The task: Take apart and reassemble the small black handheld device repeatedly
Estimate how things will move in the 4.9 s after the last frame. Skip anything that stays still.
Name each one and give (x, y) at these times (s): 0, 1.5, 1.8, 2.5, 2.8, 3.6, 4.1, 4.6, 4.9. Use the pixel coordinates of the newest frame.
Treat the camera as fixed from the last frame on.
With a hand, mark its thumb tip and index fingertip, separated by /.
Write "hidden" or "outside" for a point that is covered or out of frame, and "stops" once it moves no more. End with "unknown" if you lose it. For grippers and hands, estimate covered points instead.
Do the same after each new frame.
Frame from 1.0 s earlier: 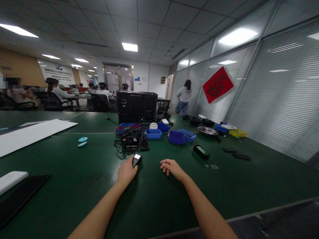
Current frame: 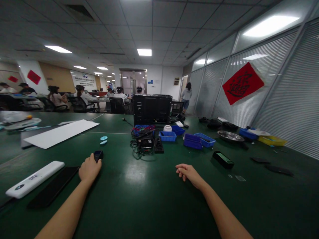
black handheld device casing: (98, 157) (153, 161) (168, 162) (179, 162) (188, 162) (181, 160) (176, 170) (176, 171) (179, 175)
left hand: (101, 158)/(93, 154) (159, 173)/(156, 158) (175, 179)/(171, 161) (162, 171)/(163, 160) (163, 172)/(164, 161) (168, 172)/(168, 162) (173, 174)/(173, 169) (173, 175)/(168, 159) (173, 178)/(173, 166)
right hand: (178, 169)/(176, 167) (178, 169)/(176, 167) (179, 167)/(176, 166) (180, 168)/(185, 158) (188, 166)/(194, 159) (189, 158)/(184, 160) (186, 160)/(184, 170) (192, 164)/(195, 160) (195, 164)/(196, 163)

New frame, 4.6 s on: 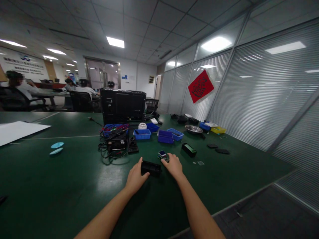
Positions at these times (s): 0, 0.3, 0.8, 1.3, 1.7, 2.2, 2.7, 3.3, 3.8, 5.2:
green circuit board with small screen: (163, 156) (166, 156) (168, 156) (166, 156) (166, 156) (158, 158) (155, 166) (153, 167) (153, 166) hidden
left hand: (147, 173)/(142, 158) (147, 177)/(147, 164) (147, 177)/(147, 163) (147, 177)/(147, 164) (148, 177)/(147, 164) (148, 177)/(147, 164) (147, 177)/(147, 164) (144, 173)/(144, 162) stops
right hand: (165, 159)/(168, 154) (168, 158)/(168, 157) (168, 158)/(169, 154) (168, 156)/(170, 154) (166, 158)/(170, 155) (163, 159)/(159, 155) (159, 169)/(156, 163) (158, 170)/(156, 164) (154, 173)/(154, 166) (153, 170)/(154, 163)

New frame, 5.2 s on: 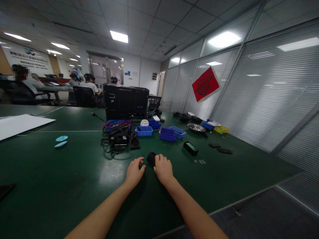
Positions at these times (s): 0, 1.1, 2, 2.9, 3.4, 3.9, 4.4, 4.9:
black handheld device casing: (152, 159) (140, 163) (78, 168) (64, 173) (111, 168) (141, 164) (148, 161) (160, 154)
left hand: (143, 166)/(144, 159) (141, 170)/(136, 157) (82, 172)/(71, 164) (56, 173)/(57, 167) (106, 169)/(107, 162) (140, 163)/(137, 157) (142, 169)/(147, 160) (143, 170)/(148, 166)
right hand: (155, 166)/(156, 159) (159, 156)/(157, 159) (164, 161)/(163, 162) (168, 159)/(166, 159) (165, 160)/(163, 160) (164, 160)/(162, 162) (148, 166)/(149, 156) (160, 159)/(163, 150)

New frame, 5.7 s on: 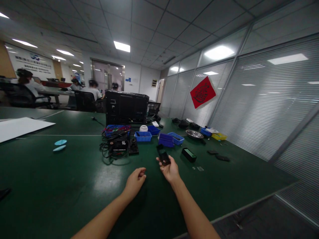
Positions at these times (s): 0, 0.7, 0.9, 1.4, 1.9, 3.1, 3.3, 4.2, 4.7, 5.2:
black handheld device casing: (163, 155) (150, 166) (151, 164) (149, 170) (153, 174) (154, 175) (154, 175) (152, 172) stops
green circuit board with small screen: hidden (166, 158) (166, 158) (165, 157) (164, 159) (169, 157) (168, 157) (157, 159) (155, 163) (154, 164)
left hand: (144, 176)/(146, 169) (148, 170)/(150, 165) (147, 171)/(149, 161) (148, 170)/(142, 156) (149, 178)/(149, 163) (148, 179)/(148, 164) (148, 179)/(148, 164) (148, 176)/(147, 164) stops
right hand: (169, 156)/(163, 156) (158, 160)/(159, 160) (151, 167)/(153, 159) (164, 158)/(162, 160) (165, 163)/(166, 158) (169, 159)/(174, 156) (169, 160)/(172, 157) (163, 163)/(161, 156) (160, 168)/(158, 161) (159, 169)/(156, 162)

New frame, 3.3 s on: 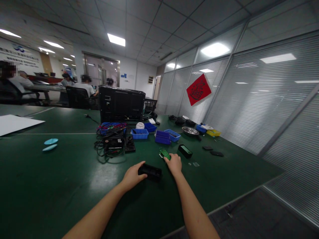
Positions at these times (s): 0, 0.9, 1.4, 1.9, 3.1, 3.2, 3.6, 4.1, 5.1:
black handheld device casing: (151, 172) (149, 169) (148, 170) (148, 170) (148, 167) (148, 166) (151, 162) (163, 157) (151, 158)
green circuit board with small screen: (165, 154) (154, 156) (151, 161) (150, 162) (149, 165) (148, 164) (152, 160) (163, 155) hidden
left hand: (145, 176)/(145, 161) (145, 173)/(143, 162) (144, 173)/(144, 164) (144, 173)/(143, 163) (141, 170)/(139, 159) (138, 168)/(137, 157) stops
right hand: (165, 157)/(169, 154) (160, 160)/(158, 153) (157, 165)/(155, 158) (156, 166)/(153, 159) (154, 172)/(151, 161) (153, 172)/(151, 161) (152, 167)/(154, 157) (163, 160)/(168, 156) (154, 166)/(154, 155)

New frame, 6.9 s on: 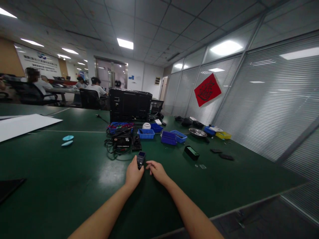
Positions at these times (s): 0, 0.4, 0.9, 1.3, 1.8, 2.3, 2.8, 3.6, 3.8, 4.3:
black handheld device casing: (141, 160) (130, 163) (98, 165) (71, 165) (70, 161) (69, 159) (72, 160) (102, 163) (113, 164) (131, 163)
left hand: (141, 166)/(137, 155) (131, 169)/(125, 159) (101, 169)/(91, 161) (76, 169)/(63, 163) (63, 158)/(51, 157) (71, 159)/(59, 158) (74, 163)/(66, 160) (102, 169)/(99, 161) (113, 169)/(109, 161) (133, 170)/(127, 158)
right hand: (151, 167)/(146, 163) (154, 163)/(152, 160) (154, 158)/(152, 156) (157, 156)/(155, 154) (162, 156)/(159, 154) (167, 159)/(164, 158) (164, 159)/(161, 159) (157, 160)/(154, 162) (147, 165)/(143, 168) (143, 164)/(139, 164)

